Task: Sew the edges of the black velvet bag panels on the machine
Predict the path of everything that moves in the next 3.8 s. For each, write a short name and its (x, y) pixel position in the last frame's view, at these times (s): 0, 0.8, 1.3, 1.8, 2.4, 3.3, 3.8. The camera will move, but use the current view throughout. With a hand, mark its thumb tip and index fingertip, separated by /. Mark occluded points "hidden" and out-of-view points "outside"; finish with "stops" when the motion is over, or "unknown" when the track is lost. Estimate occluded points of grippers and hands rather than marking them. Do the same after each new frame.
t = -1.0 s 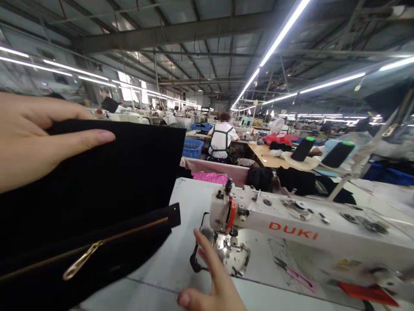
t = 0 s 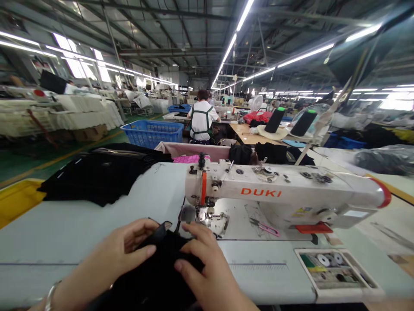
black velvet zippered bag panel: (152, 276) (163, 276) (158, 280) (143, 285) (150, 236) (153, 231) (155, 230)
left hand: (157, 247)/(160, 242) (148, 261)/(151, 252) (150, 256)/(158, 245) (176, 227)/(176, 230) (183, 229)/(195, 225) (193, 224)/(200, 218) (191, 264)/(198, 226)
right hand: (179, 265)/(177, 259) (185, 271)/(190, 269) (177, 267)/(177, 267) (174, 277)/(164, 267) (198, 238)/(193, 233) (199, 238)/(193, 233) (211, 243)/(198, 231)

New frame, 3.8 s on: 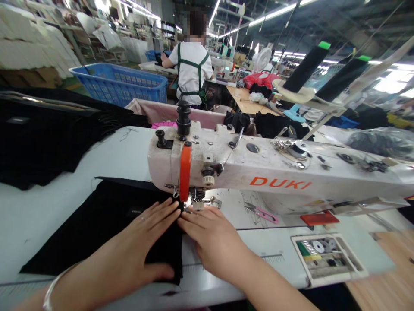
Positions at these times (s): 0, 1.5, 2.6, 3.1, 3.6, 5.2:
black velvet zippered bag panel: (113, 226) (119, 226) (124, 211) (124, 210) (125, 190) (96, 251)
left hand: (170, 258)/(179, 214) (148, 266)/(180, 249) (160, 257)/(179, 257) (163, 256)/(182, 258) (168, 224)/(181, 228) (162, 217)/(183, 208)
right hand: (196, 235)/(179, 222) (175, 280)/(175, 282) (182, 265)/(179, 271) (181, 264)/(176, 267) (181, 242)/(177, 235) (202, 209)/(197, 212)

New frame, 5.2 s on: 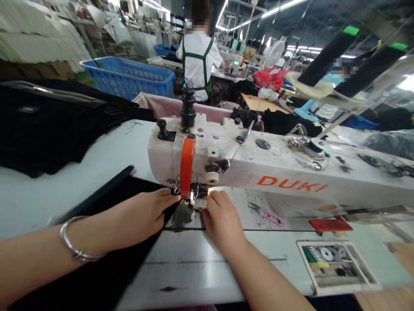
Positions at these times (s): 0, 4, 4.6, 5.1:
black velvet zippered bag panel: (97, 242) (135, 221) (141, 188) (145, 170)
right hand: (204, 207)/(199, 209) (173, 278)/(168, 280) (181, 240)/(176, 231) (189, 218)/(186, 207)

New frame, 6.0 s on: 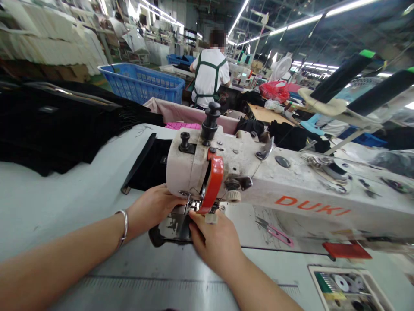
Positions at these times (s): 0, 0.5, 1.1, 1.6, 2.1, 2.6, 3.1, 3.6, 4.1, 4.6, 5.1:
black velvet zippered bag panel: (152, 168) (147, 173) (143, 172) (140, 276) (116, 263) (117, 257) (117, 251) (119, 247) (122, 242) (130, 204) (143, 175)
left hand: (178, 201)/(188, 203) (174, 203)/(188, 206) (167, 206)/(181, 200) (160, 228)/(189, 222) (157, 245)/(190, 241) (161, 247)/(186, 249) (169, 250)/(189, 251) (157, 290)/(185, 266) (171, 294)/(182, 269) (176, 236)/(189, 224) (172, 213)/(181, 211)
right hand: (194, 225)/(190, 216) (203, 222)/(196, 220) (208, 220)/(206, 217) (205, 228)/(198, 231) (187, 303)/(181, 303) outside/(177, 307) outside/(180, 306) (197, 288)/(190, 290) (186, 276)/(181, 256) (188, 239)/(185, 224) (203, 219)/(201, 221)

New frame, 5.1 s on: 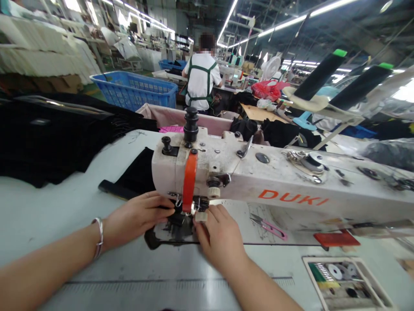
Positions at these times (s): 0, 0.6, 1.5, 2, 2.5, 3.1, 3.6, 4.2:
black velvet zippered bag panel: (136, 180) (122, 200) (125, 188) (127, 182) (94, 241) (105, 224) (103, 230) (64, 269)
pink thread snips: (270, 227) (270, 227) (270, 227) (270, 227) (270, 227) (263, 219) (210, 216) hidden
left hand: (166, 215)/(176, 213) (178, 219)/(184, 221) (178, 207)/(180, 211) unknown
right hand: (198, 219)/(196, 221) (191, 229)/(182, 227) (190, 225)/(182, 218) (189, 225)/(184, 217) (201, 221)/(188, 213) (253, 226)/(247, 213) (216, 224)/(213, 217) (194, 231)/(185, 220)

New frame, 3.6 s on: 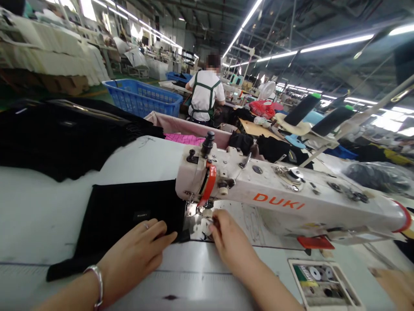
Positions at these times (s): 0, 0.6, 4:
black velvet zippered bag panel: (126, 220) (95, 249) (44, 78)
black velvet zippered bag panel: (68, 136) (68, 136) (140, 258)
pink thread snips: (210, 218) hidden (257, 241)
left hand: (164, 246)/(177, 236) (137, 277)/(160, 264) (137, 259)/(148, 244)
right hand: (215, 226)/(212, 220) (195, 230)/(188, 220) (175, 262)/(171, 256)

